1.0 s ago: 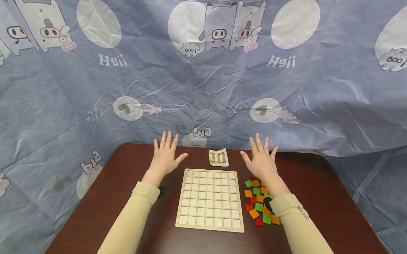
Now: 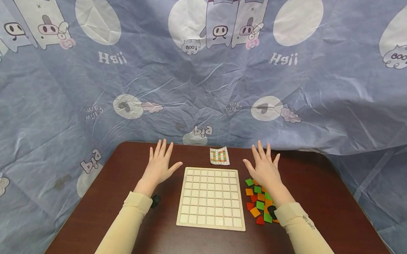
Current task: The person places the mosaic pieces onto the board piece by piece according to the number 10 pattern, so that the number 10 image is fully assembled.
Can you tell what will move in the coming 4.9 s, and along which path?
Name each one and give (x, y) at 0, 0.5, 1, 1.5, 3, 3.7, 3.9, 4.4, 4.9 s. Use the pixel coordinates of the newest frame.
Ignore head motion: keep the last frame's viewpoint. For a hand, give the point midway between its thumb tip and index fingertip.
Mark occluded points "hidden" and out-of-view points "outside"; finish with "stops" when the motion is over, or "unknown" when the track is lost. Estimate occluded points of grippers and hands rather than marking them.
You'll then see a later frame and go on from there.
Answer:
orange square tile: hidden hidden hidden (264, 181) (264, 181) (266, 181) (265, 181) (238, 173) (204, 175)
left hand: (181, 153) (180, 158) (180, 166) (180, 174) (189, 197) (188, 199) unknown

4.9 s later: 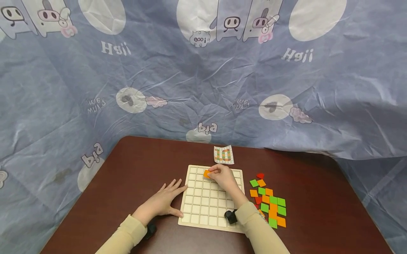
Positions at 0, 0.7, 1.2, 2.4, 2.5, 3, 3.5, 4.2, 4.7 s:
orange square tile: (207, 174) (192, 176) stops
orange square tile: (269, 192) (269, 192) (269, 192) (269, 192) (269, 192) (269, 191) (270, 191) (261, 182) (227, 177)
right hand: (212, 173) (197, 175) (199, 176) (270, 185) (272, 188) (273, 192) (273, 193) (263, 184) (231, 176)

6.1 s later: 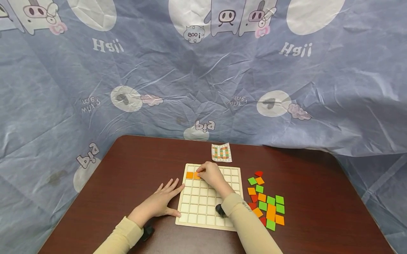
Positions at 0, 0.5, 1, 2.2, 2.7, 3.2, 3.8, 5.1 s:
green square tile: (280, 200) (280, 200) (280, 200) (281, 201) (281, 202) (277, 195) (235, 185) (196, 183)
right hand: (201, 174) (205, 173) (231, 167) (282, 198) (283, 201) (280, 197) (239, 184) (200, 182)

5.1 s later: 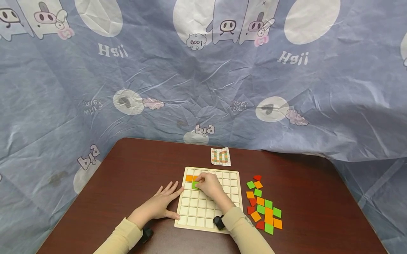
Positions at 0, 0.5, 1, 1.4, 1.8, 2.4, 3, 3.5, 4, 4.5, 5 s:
green square tile: (268, 204) (268, 204) (268, 204) (268, 204) (268, 204) (268, 204) (269, 204) (270, 205) (256, 194) (224, 191) (202, 191)
right hand: (199, 185) (200, 186) (206, 181) (228, 179) (254, 186) (269, 198) (271, 205) (273, 207) (259, 197) (229, 192) (208, 191)

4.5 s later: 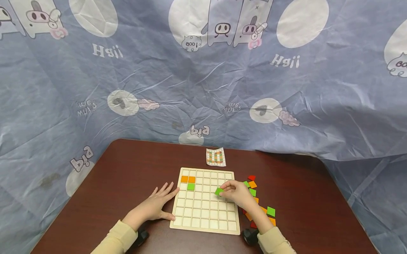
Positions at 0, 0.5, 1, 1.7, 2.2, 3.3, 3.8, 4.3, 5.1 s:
green square tile: (219, 191) (198, 191) (190, 193) stops
right hand: (224, 192) (203, 191) (195, 191) (196, 194) (199, 192) (268, 198) (273, 210) (274, 211) (271, 206)

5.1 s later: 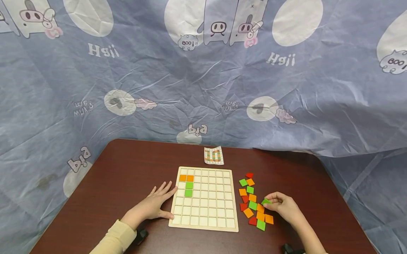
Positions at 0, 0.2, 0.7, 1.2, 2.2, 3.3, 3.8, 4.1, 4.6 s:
green square tile: (266, 202) (260, 199) (239, 194) (213, 196) (188, 200) stops
right hand: (268, 203) (263, 200) (242, 194) (216, 195) (192, 199) (201, 197) (238, 193) (252, 194) (262, 204)

